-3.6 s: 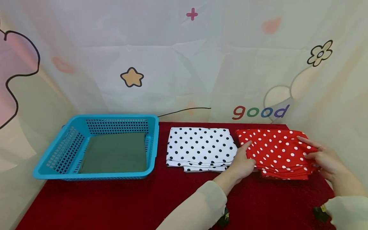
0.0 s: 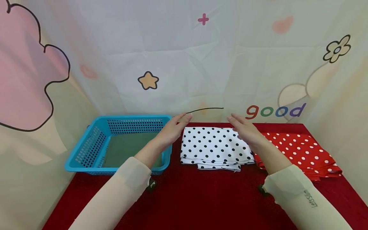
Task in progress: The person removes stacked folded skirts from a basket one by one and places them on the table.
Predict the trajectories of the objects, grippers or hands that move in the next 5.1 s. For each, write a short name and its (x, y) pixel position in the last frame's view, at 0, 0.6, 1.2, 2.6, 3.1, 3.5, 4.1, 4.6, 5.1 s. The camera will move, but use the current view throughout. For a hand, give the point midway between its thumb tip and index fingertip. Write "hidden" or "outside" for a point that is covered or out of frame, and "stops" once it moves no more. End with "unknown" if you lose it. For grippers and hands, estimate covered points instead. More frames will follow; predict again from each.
left hand: (191, 114) (163, 114) (140, 115) (119, 133) (118, 137) (121, 136) (127, 138) (127, 145) (125, 141)
right hand: (228, 116) (201, 114) (177, 111) (151, 131) (152, 134) (151, 135) (147, 138) (148, 142) (148, 138)

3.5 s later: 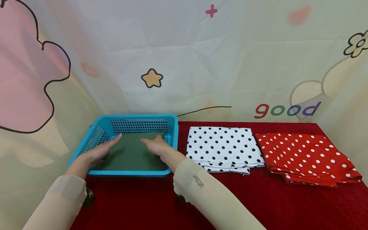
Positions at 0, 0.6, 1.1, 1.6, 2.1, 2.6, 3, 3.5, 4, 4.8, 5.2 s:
folded green skirt: (135, 154) (134, 153) (133, 152) (131, 149) (131, 138) (142, 136) (157, 139) (183, 150) (209, 168) (226, 195) (224, 202)
left hand: (124, 136) (130, 138) (131, 145) (128, 142) (124, 127) (132, 124) (142, 125) (163, 134) (185, 152) (204, 178) (203, 186)
right hand: (155, 135) (151, 138) (152, 142) (152, 138) (153, 127) (164, 124) (180, 127) (205, 135) (230, 155) (246, 186) (245, 192)

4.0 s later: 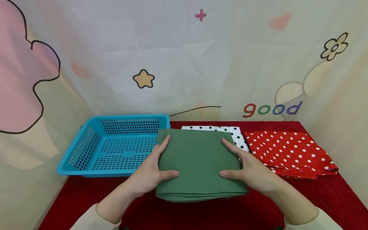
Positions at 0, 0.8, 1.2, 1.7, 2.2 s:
folded green skirt: (199, 162) (216, 190) (214, 197) (214, 201) (215, 201)
left hand: (177, 150) (195, 175) (195, 182) (194, 187) (194, 187)
right hand: (220, 151) (235, 181) (235, 187) (234, 189) (234, 194)

